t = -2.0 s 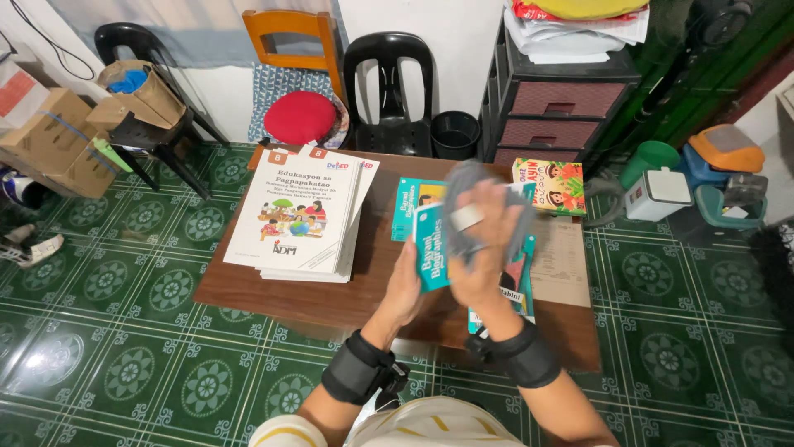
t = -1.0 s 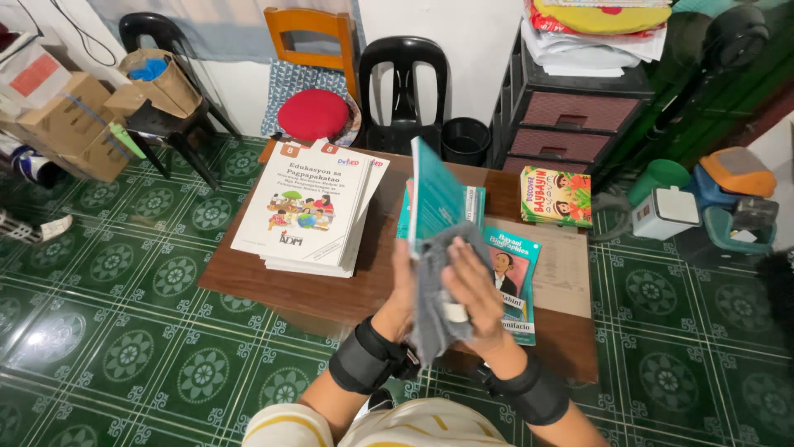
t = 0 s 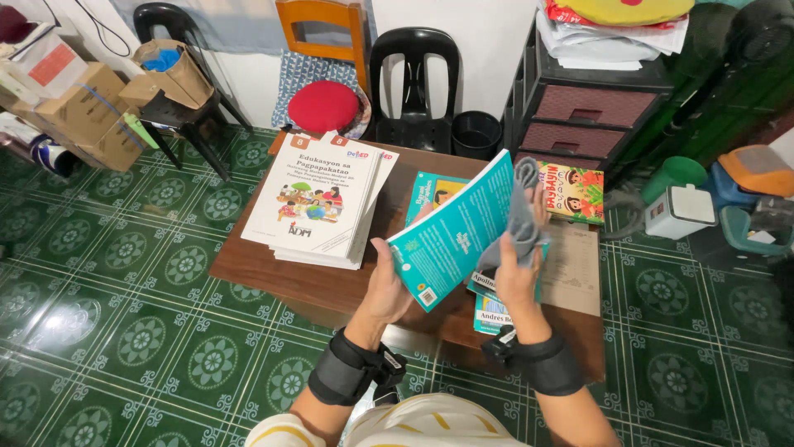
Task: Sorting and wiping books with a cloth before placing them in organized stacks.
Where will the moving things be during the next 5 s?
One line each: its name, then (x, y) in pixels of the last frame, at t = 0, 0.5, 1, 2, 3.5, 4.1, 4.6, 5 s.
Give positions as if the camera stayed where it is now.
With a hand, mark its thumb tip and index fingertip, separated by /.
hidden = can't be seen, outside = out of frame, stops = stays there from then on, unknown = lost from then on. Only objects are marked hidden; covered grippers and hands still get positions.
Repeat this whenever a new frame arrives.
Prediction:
gray cloth: (524, 217) (520, 214) (455, 267) (600, 279) (555, 314) (569, 261) (450, 236) (504, 218)
teal Andres Bonifacio book: (454, 232) (460, 253) (486, 230) (580, 262) (529, 280) stops
teal Andres Bonifacio book: (437, 195) (437, 195) (437, 195) (437, 195) (469, 187) (452, 194) (511, 182) hidden
teal Apolinario Mabini book: (484, 278) (484, 278) (484, 278) (504, 262) hidden hidden hidden hidden
left hand: (375, 237)/(427, 212) (384, 243)/(451, 222) (397, 241)/(451, 229) (479, 272)/(469, 253) (425, 216)/(405, 214) (432, 234)/(436, 219) (456, 258)/(453, 217) (405, 229)/(447, 215)
right hand: (505, 233)/(531, 194) (499, 231)/(539, 193) (434, 299)/(450, 245) (573, 278)/(597, 267) (553, 317)/(564, 307) (566, 260)/(571, 254) (433, 267)/(448, 219) (473, 232)/(506, 196)

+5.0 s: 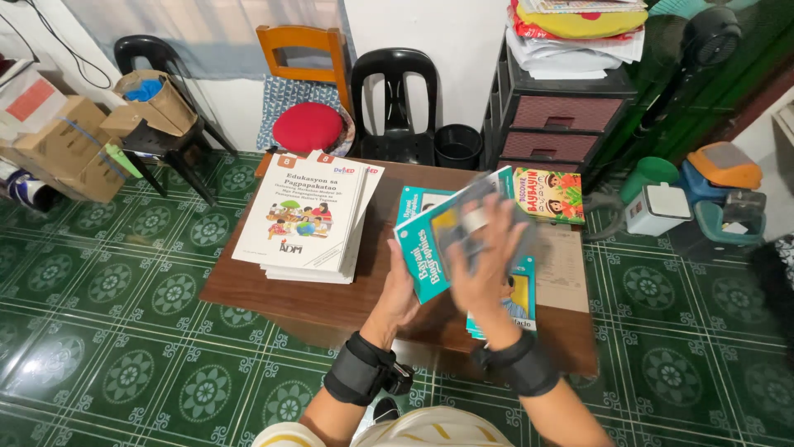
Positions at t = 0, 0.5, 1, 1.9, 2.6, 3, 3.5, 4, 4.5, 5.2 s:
gray cloth: (486, 223) (517, 202) (524, 228) (476, 272) (518, 221) (451, 271) (476, 244) (392, 285) stops
teal Andres Bonifacio book: (449, 233) (459, 244) (450, 231) (485, 222) (460, 262) (479, 226) (417, 228) (439, 224) (485, 264) (721, 394)
left hand: (390, 241)/(431, 224) (398, 247)/(438, 237) (377, 241)/(417, 224) (412, 229)/(462, 218) (415, 241)/(459, 231) (412, 244)/(456, 233) (374, 230)/(400, 210) (431, 264)/(424, 227) (457, 274)/(440, 227) (714, 407)/(722, 353)
right hand: (456, 239)/(486, 202) (499, 219)/(530, 188) (507, 245)/(532, 223) (466, 311)/(469, 264) (507, 248)/(518, 214) (445, 294)/(452, 254) (464, 245)/(479, 234) (462, 243)/(439, 226) (502, 274)/(505, 257) outside

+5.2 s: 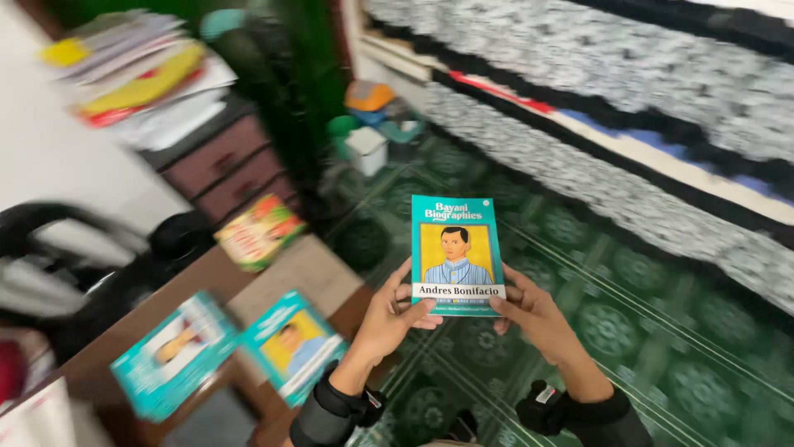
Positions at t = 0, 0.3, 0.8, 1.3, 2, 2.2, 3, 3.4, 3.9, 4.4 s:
teal Andres Bonifacio book: (457, 256) (594, 248) (730, 221) outside outside outside outside outside stops
left hand: (429, 302)/(411, 258) (567, 293)/(560, 230) (695, 236)/(695, 191) outside outside outside outside outside (696, 19)/(689, 15) (537, 125)/(525, 116)
right hand: (494, 300)/(497, 264) (628, 300)/(635, 270) (755, 271)/(770, 251) outside outside outside outside outside (722, 17)/(734, 0) (535, 125)/(529, 102)

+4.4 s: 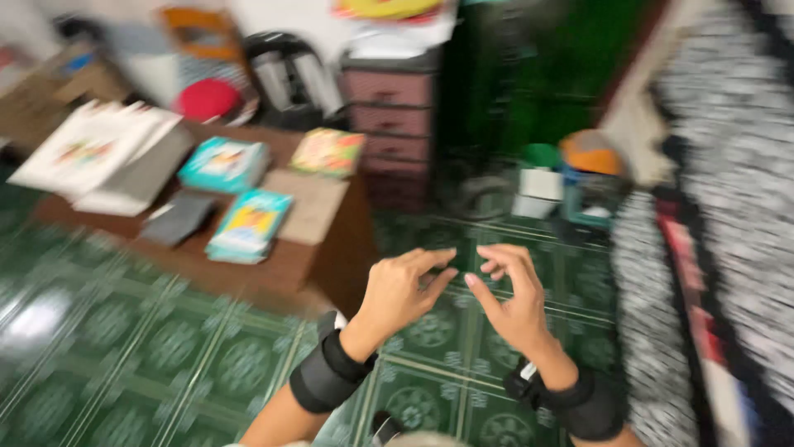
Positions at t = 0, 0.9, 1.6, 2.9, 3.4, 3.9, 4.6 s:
teal Andres Bonifacio book: (251, 221) (251, 221) (246, 222) (539, 391) outside hidden hidden
left hand: (453, 275)/(452, 255) (253, 230)/(231, 209) (244, 239)/(210, 225) (459, 398)/(509, 340) outside outside unknown
right hand: (471, 279)/(484, 252) (266, 244)/(274, 214) (264, 249)/(282, 222) outside outside unknown

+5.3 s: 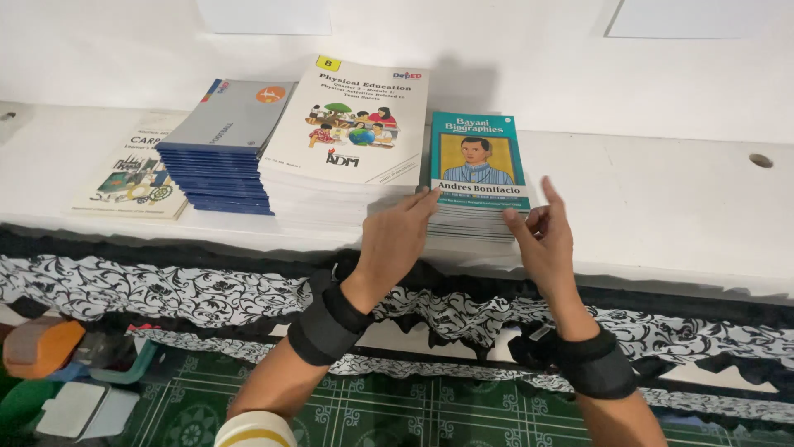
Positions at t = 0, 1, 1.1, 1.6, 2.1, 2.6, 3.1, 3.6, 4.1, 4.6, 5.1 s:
teal Andres Bonifacio book: (476, 160) hidden hidden hidden hidden hidden hidden hidden hidden (474, 138) (474, 138)
teal Apolinario Mabini book: hidden outside outside outside outside outside outside hidden outside outside (472, 370)
left hand: (424, 213)/(437, 193) outside outside unknown
right hand: (510, 216)/(541, 184) outside outside unknown

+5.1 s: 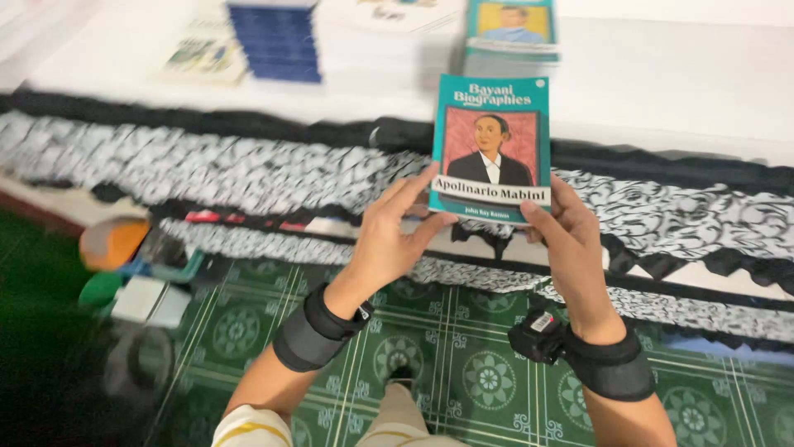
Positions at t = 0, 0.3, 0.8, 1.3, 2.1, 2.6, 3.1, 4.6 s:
teal Apolinario Mabini book: (491, 149) (522, 68) (513, 25) (512, 5) (513, 7) (514, 9) (511, 8) hidden
left hand: (446, 220)/(438, 165) (469, 121)/(470, 73) (478, 76)/(474, 40) (461, 64)/(468, 39) (458, 62)/(466, 40) (456, 66)/(467, 44) (465, 71)/(461, 33) outside
right hand: (527, 205)/(531, 172) (552, 126)/(555, 102) (532, 94)/(563, 58) (530, 69)/(561, 41) (540, 73)/(555, 54) (539, 72)/(556, 47) (541, 81)/(586, 43) outside

